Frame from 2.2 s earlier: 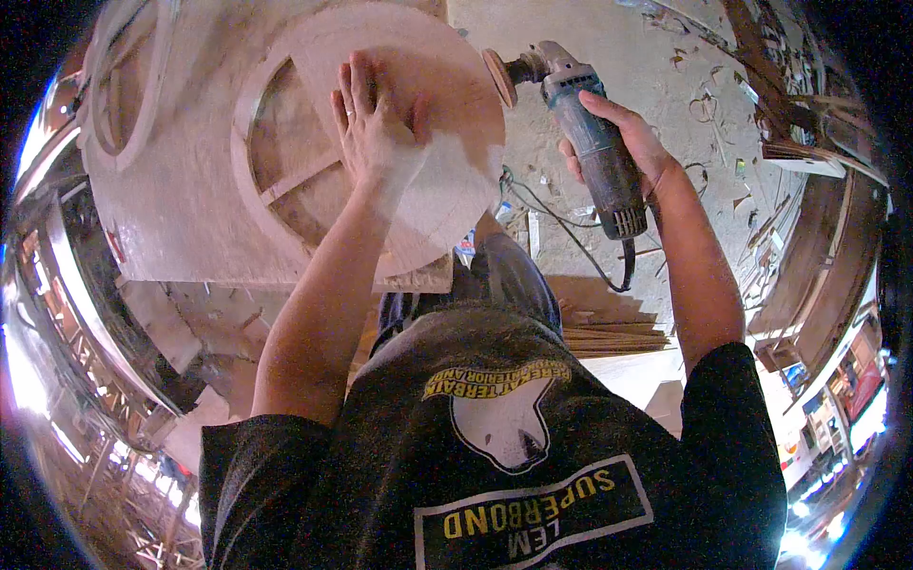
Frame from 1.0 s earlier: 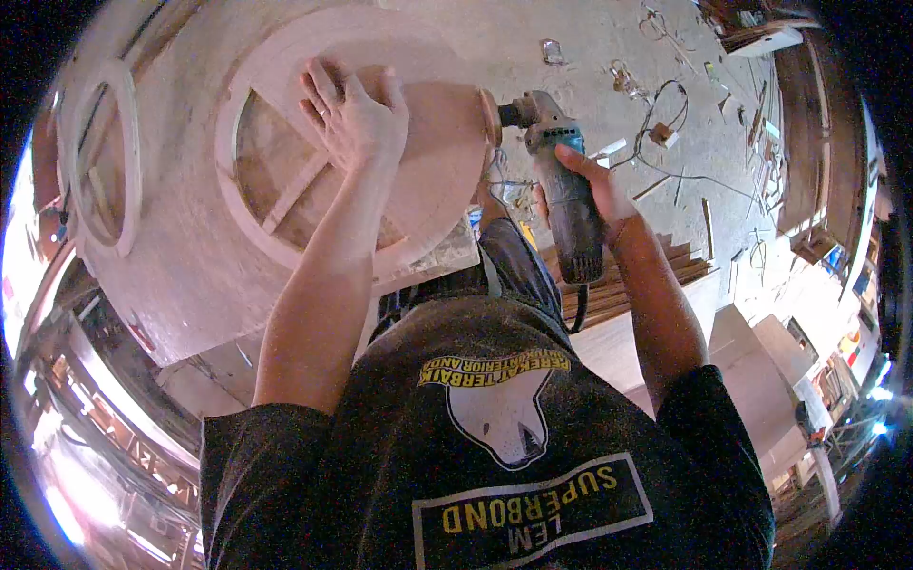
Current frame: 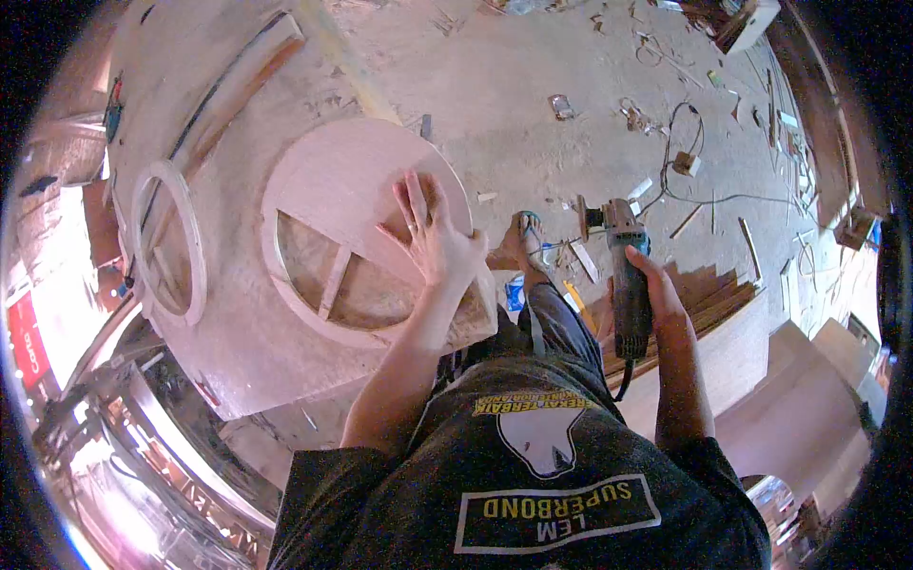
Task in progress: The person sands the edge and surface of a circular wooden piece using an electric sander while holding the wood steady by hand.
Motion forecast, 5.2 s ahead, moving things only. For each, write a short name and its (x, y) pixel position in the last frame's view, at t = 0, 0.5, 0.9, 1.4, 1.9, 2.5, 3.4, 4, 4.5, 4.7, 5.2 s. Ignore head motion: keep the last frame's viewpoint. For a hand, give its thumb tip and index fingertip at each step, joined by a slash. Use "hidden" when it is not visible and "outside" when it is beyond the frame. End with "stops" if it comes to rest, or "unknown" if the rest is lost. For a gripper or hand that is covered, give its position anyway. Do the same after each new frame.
teal and grey angle grinder sander: (629, 271) (626, 223) (528, 121) (460, 81) (492, 114) (519, 161) (495, 125) (515, 157) (520, 221) (524, 250) (540, 194)
half-covered circular wooden frame: (367, 231) (347, 214) (346, 212) (343, 212) (347, 211) (352, 212) (349, 213) (351, 212) (355, 216) (353, 219) (347, 214)
left hand: (472, 228)/(426, 176) (379, 153)/(318, 150) (343, 157)/(299, 161) stops
right hand: (631, 245)/(614, 274) (621, 196)/(614, 230) (504, 88)/(509, 128) (423, 63)/(444, 97) (463, 91)/(476, 125) (498, 135)/(497, 168) (467, 95)/(480, 135) (493, 130)/(497, 163) (512, 190)/(505, 227) (518, 216)/(505, 249) (528, 163)/(520, 197)

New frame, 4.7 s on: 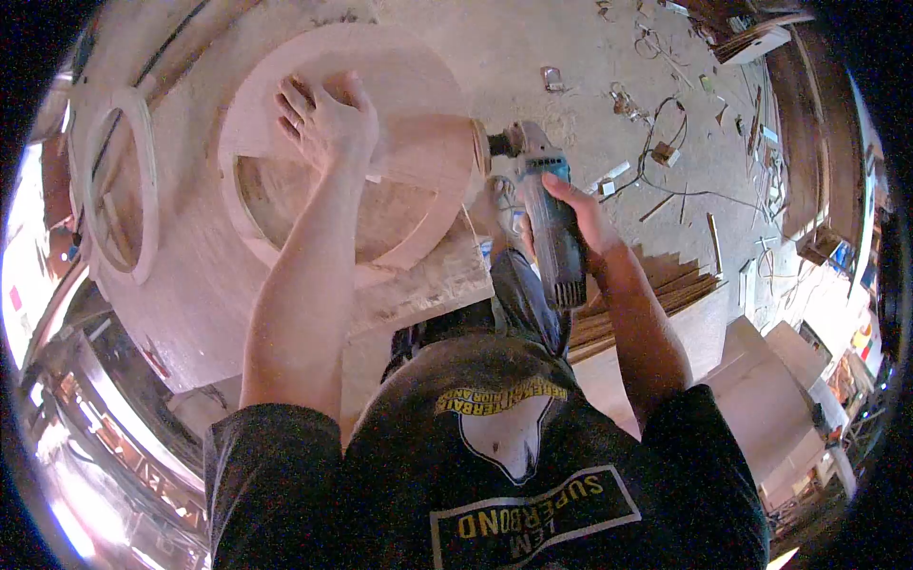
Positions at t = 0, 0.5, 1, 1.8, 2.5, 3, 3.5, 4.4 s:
teal and grey angle grinder sander: (549, 207) (570, 151) (516, 26) (533, 57) (551, 131) (545, 200) (541, 248) (546, 276)
right hand: (551, 170)/(525, 203) (566, 118)/(544, 152) outside/(491, 37) (509, 28)/(508, 66) (541, 95)/(525, 129) (548, 166)/(525, 196) (552, 210)/(518, 233) (556, 244)/(527, 267)

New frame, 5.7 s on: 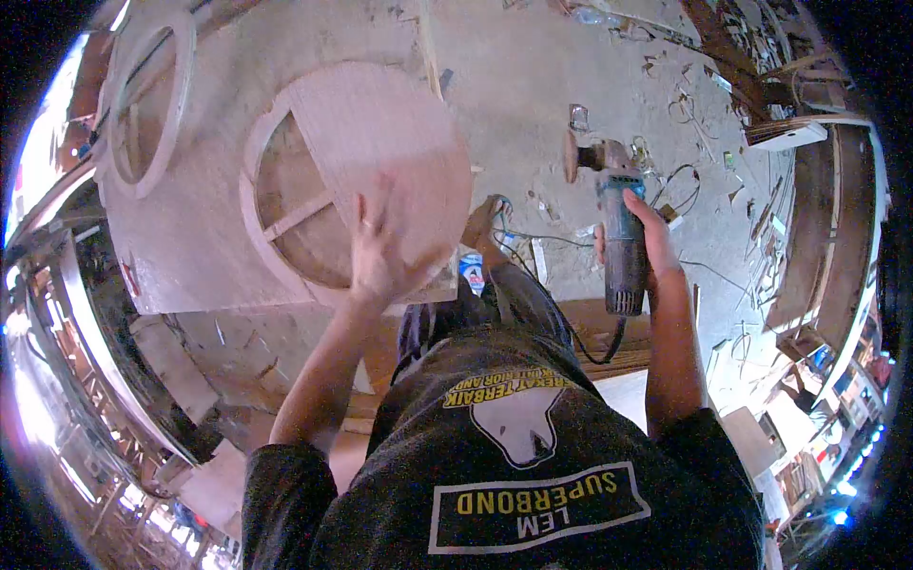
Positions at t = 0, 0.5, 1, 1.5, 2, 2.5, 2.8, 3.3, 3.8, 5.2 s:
teal and grey angle grinder sander: (622, 221) (550, 198) (541, 227) (529, 276) (613, 276) (650, 257) (649, 259) (585, 214) (552, 165) (550, 240)
left hand: (427, 238)/(404, 185) (386, 123)/(342, 106) (388, 123)/(346, 106) (388, 123)/(341, 103) (330, 113)/(281, 132) (403, 50)/(321, 67) (451, 93)/(373, 56) (409, 165)/(368, 128) stops
right hand: (630, 188)/(601, 208) (549, 158)/(526, 189) (539, 192)/(518, 216) (534, 245)/(511, 269) (625, 250)/(598, 273) (663, 233)/(636, 256) (662, 235)/(634, 259) (592, 177)/(561, 204) (539, 126)/(523, 161) (559, 203)/(526, 224)

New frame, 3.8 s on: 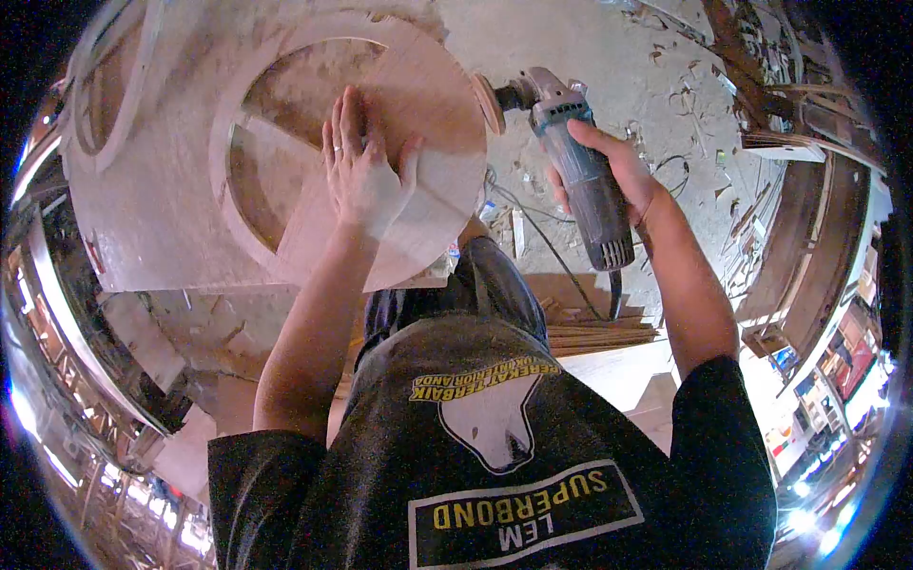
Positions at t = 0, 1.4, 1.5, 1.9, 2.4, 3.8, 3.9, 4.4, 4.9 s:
teal and grey angle grinder sander: (578, 164) (560, 242) (564, 228) (554, 242) (525, 294) (546, 258) (540, 269) (547, 287) (582, 165)
right hand: (573, 121)/(543, 152) (578, 205)/(535, 219) (575, 191)/(536, 208) (561, 210)/(529, 224) (533, 268)/(506, 286) (553, 229)/(522, 240) (549, 240)/(516, 250) (563, 262)/(526, 271) (582, 125)/(556, 157)

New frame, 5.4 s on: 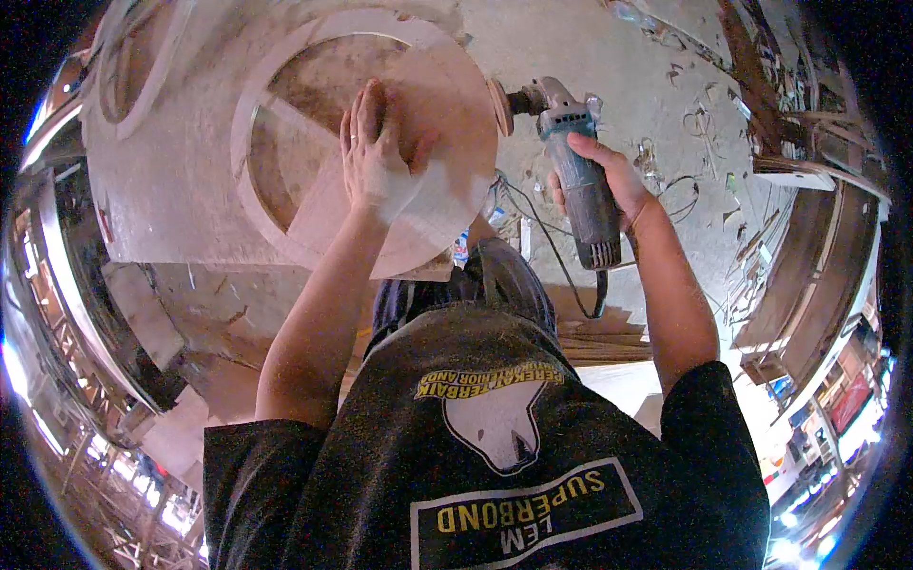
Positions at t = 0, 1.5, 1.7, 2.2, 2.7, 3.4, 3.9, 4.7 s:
teal and grey angle grinder sander: (579, 168) (572, 239) (579, 199) (569, 213) (535, 266) (553, 261) (564, 219) (525, 287)
right hand: (573, 134)/(552, 158) (583, 206)/(548, 219) (583, 163)/(553, 186) (569, 183)/(540, 198) (544, 242)/(515, 252) (568, 233)/(529, 240) (570, 189)/(538, 203) (537, 263)/(506, 279)

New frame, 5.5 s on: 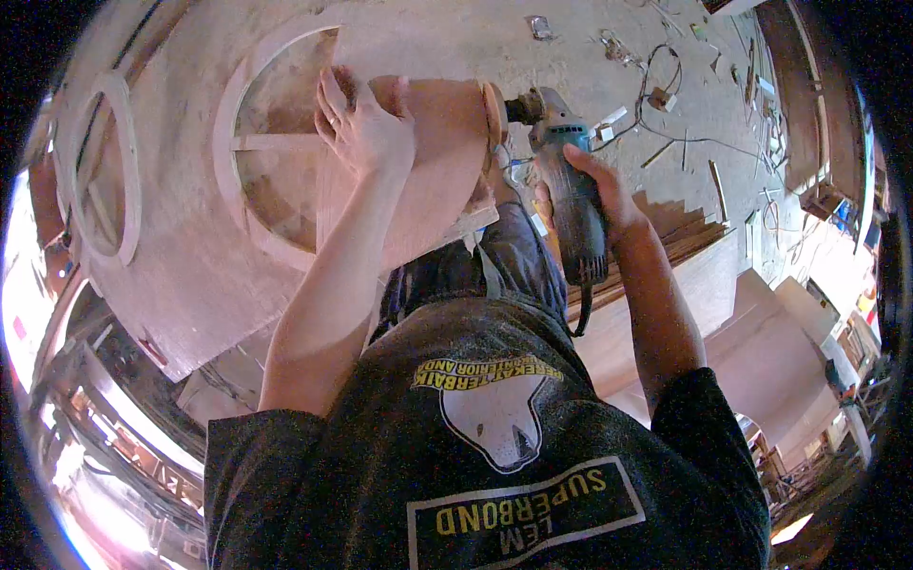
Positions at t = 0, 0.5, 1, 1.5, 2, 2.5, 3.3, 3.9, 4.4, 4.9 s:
teal and grey angle grinder sander: (569, 178) (598, 206) (634, 139) (650, 103) (600, 35) outside outside (566, 43) outside (552, 4)
half-covered circular wooden frame: (349, 137) (350, 136) (351, 131) (353, 64) (336, 64) stops
left hand: (402, 81)/(340, 69) (443, 140)/(377, 83) (419, 255)/(428, 186) (468, 131)/(432, 64) (384, 43)/(355, 16) (388, 40)/(359, 28) stops
right hand: (569, 143)/(542, 170) (598, 175)/(577, 207) (633, 111)/(616, 141) (647, 76)/(632, 106) outside/(569, 39) outside outside/(522, 6) (548, 13)/(538, 49) outside/(517, 6) outside/(521, 13)

